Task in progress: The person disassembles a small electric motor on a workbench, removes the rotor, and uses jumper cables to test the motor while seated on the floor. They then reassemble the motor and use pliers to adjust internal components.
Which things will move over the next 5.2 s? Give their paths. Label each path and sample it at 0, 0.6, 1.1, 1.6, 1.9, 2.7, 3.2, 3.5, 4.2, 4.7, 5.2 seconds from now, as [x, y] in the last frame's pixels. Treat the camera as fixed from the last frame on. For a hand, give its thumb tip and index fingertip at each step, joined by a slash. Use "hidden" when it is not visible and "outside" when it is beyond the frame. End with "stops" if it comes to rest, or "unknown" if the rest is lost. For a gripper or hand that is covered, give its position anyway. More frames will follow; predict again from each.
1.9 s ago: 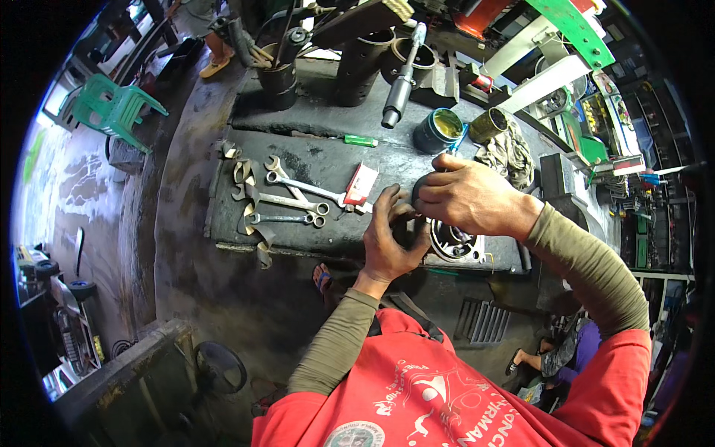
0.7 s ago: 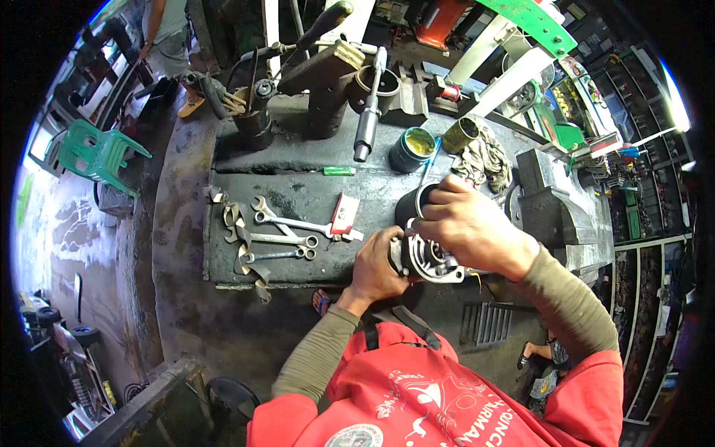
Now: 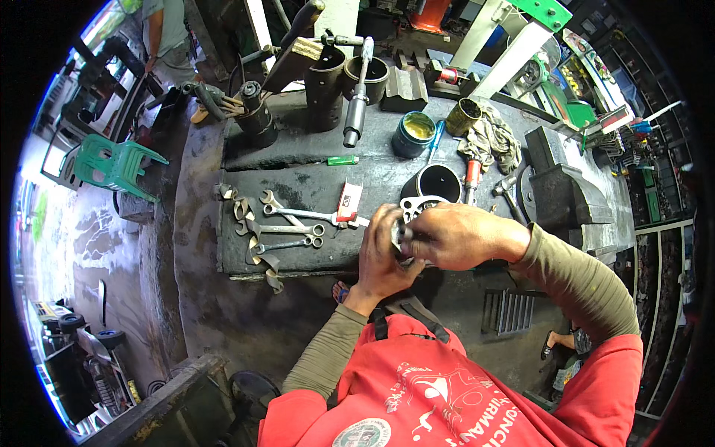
starter motor with silver end housing: [411, 221] [432, 226] [416, 211] [421, 213] [410, 210] [412, 208] [429, 229] [438, 240] [437, 236] [435, 236] [434, 228]
Y-shaped socket wrench: [437, 265] [428, 259] [430, 259] [410, 233] [424, 256] [422, 269] [421, 278] [416, 254] [416, 236] [424, 233] [422, 232]
left hand: [423, 253]/[402, 215] [417, 259]/[418, 239] [425, 256]/[419, 228] [421, 247]/[414, 227] [420, 247]/[413, 225] [415, 244]/[402, 219] [416, 240]/[406, 218] [416, 241]/[404, 222] [414, 235]/[409, 224] [420, 235]/[412, 225] [421, 237]/[414, 229]
right hand: [412, 248]/[417, 244] [416, 266]/[412, 232] [417, 252]/[411, 237] [444, 261]/[419, 243] [420, 245]/[439, 235] [403, 253]/[418, 250] [415, 245]/[413, 226] [406, 238]/[416, 231] [436, 224]/[411, 206] [434, 237]/[428, 217] [423, 222]/[408, 214]

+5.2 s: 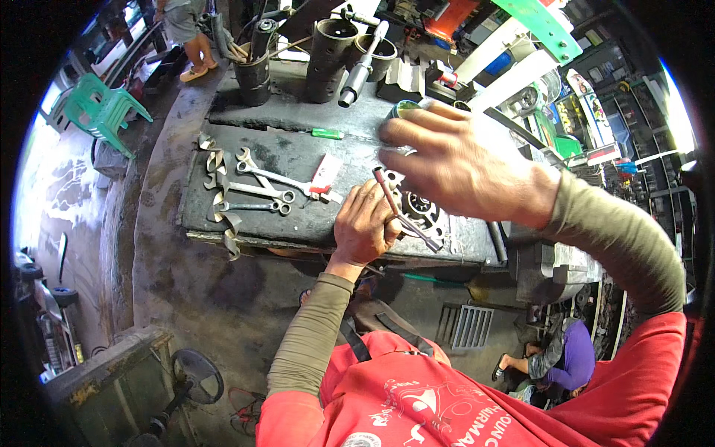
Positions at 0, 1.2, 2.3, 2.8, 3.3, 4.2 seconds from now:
starter motor with silver end housing: [411, 210] [390, 190] [378, 198] [396, 196] stops
Y-shaped socket wrench: [398, 212] [396, 202] [409, 233] [430, 232] [383, 217] [438, 234]
left hand: [396, 218]/[390, 208] [396, 211]/[371, 183] [391, 220]/[385, 179] [407, 227]/[383, 182] [408, 217]/[389, 180] [403, 229]/[388, 183]
right hand: [408, 186]/[394, 174] [393, 204]/[400, 204] [385, 220]/[390, 211] [424, 225]/[418, 217] [387, 212]/[394, 204] [419, 224]/[415, 216]

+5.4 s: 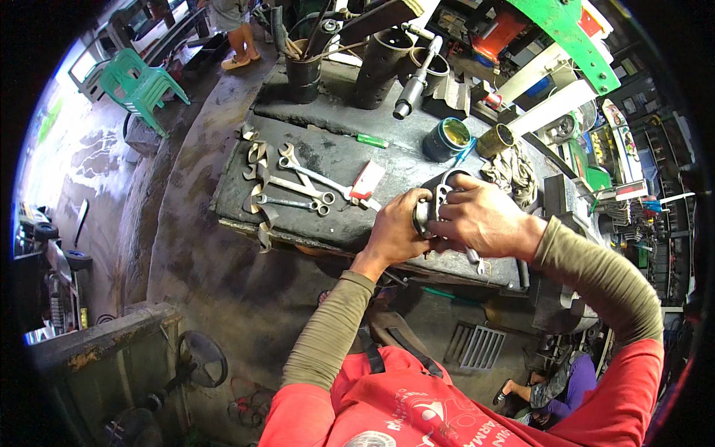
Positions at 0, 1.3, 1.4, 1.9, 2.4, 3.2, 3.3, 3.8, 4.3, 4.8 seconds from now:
Y-shaped socket wrench: [468, 250] [449, 243] [447, 230] [468, 254] [453, 248] [463, 252] [465, 253] [462, 261] [436, 244] [467, 258]
right hand: [442, 248]/[448, 233] [425, 227]/[441, 228] [435, 209]/[443, 214] [457, 244]/[452, 239] [416, 241]/[436, 230] [452, 239]/[446, 232] [449, 239]/[444, 232] [442, 257]/[442, 239] [429, 219]/[438, 231] [456, 248]/[445, 236]

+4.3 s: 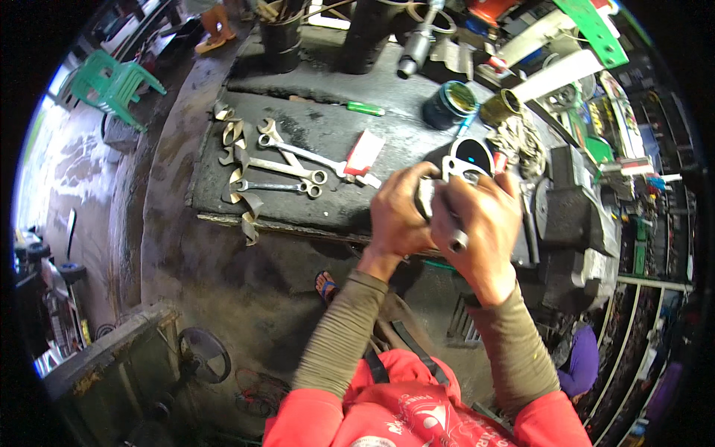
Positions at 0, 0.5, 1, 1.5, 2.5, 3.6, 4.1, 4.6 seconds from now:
starter motor with silver end housing: [439, 188] [443, 188] [448, 191] [453, 196] [441, 195] [455, 197] stops
Y-shaped socket wrench: [454, 229] [488, 243] [492, 245] [500, 262] [489, 249] [505, 262] [503, 237] [502, 237]
left hand: [451, 209]/[433, 170] [450, 225]/[434, 164] [452, 218]/[438, 169] [446, 212]/[440, 177] [442, 227]/[437, 172] [453, 216]/[445, 166] stops
right hand: [444, 198]/[457, 214] [475, 232]/[462, 218] [471, 229]/[466, 219] [475, 258]/[472, 230] [474, 231]/[468, 220] [478, 246]/[466, 229] [487, 258]/[474, 238] [475, 259]/[464, 233]

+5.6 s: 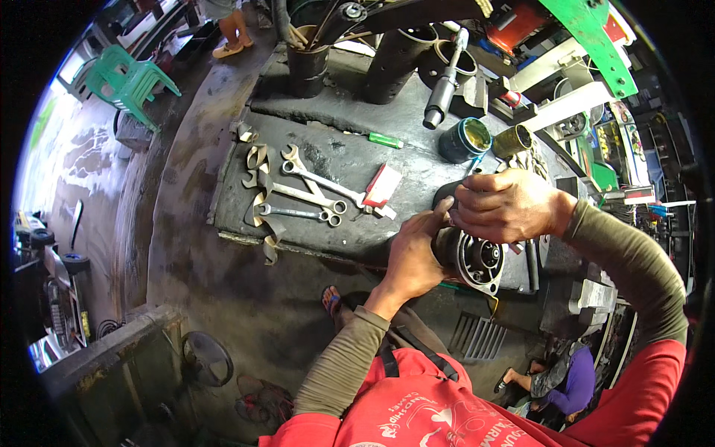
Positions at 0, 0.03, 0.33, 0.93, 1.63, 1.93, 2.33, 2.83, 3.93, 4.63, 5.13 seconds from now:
Y-shaped socket wrench: [505, 237] [507, 238] [512, 232] [508, 241] [506, 252] [498, 250] [493, 236] [502, 234] [497, 215] [494, 219] [497, 222]
left hand: [459, 269]/[447, 198] [460, 270]/[448, 199] [462, 263]/[451, 202] [460, 263]/[452, 208] [451, 258]/[454, 211] [456, 256]/[451, 214] [455, 258]/[445, 199] [455, 261]/[447, 200] [452, 257]/[446, 209] [453, 264]/[451, 213] [452, 261]/[451, 213]
right hand: [482, 218]/[464, 213] [482, 216]/[464, 212] [486, 210]/[459, 207] [486, 238]/[465, 213] [482, 251]/[475, 224] [471, 252]/[463, 215] [483, 228]/[478, 219] [482, 225]/[467, 211] [481, 220]/[473, 210] [481, 234]/[479, 222] [483, 231]/[478, 220]

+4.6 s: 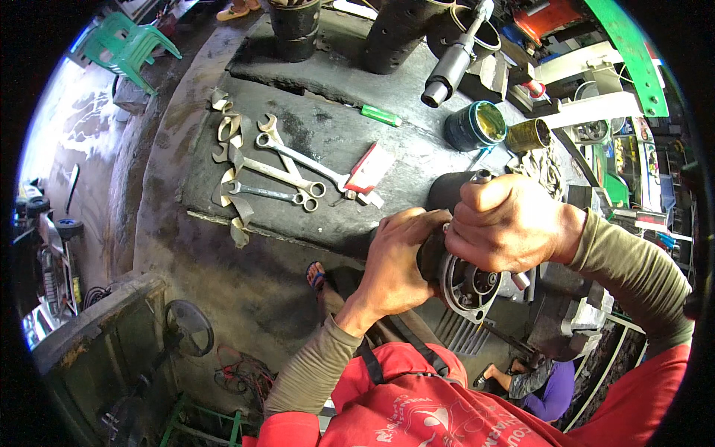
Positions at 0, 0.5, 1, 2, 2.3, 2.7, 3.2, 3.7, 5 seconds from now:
starter motor with silver end housing: [458, 274] [458, 277] [461, 279] [455, 255] [453, 249] [460, 270] [456, 254] [456, 261] [447, 234]
Y-shaped socket wrench: [499, 235] [503, 240] [507, 279] [489, 268] [493, 273] [489, 264] [485, 288] [479, 286] [429, 268]
left hand: [442, 276]/[448, 218] [441, 273]/[448, 218] [440, 280]/[449, 220] [444, 282]/[453, 212] [441, 280]/[452, 206] [448, 273]/[467, 219] [446, 275]/[461, 226] [451, 282]/[460, 229] [422, 266]/[451, 217]
right hand: [480, 251]/[481, 237] [483, 247]/[479, 234] [476, 261]/[478, 243] [486, 279]/[455, 271] [486, 258]/[454, 263] [482, 268]/[449, 273] [481, 304]/[463, 300] [480, 308]/[468, 301] [463, 275]/[458, 272]

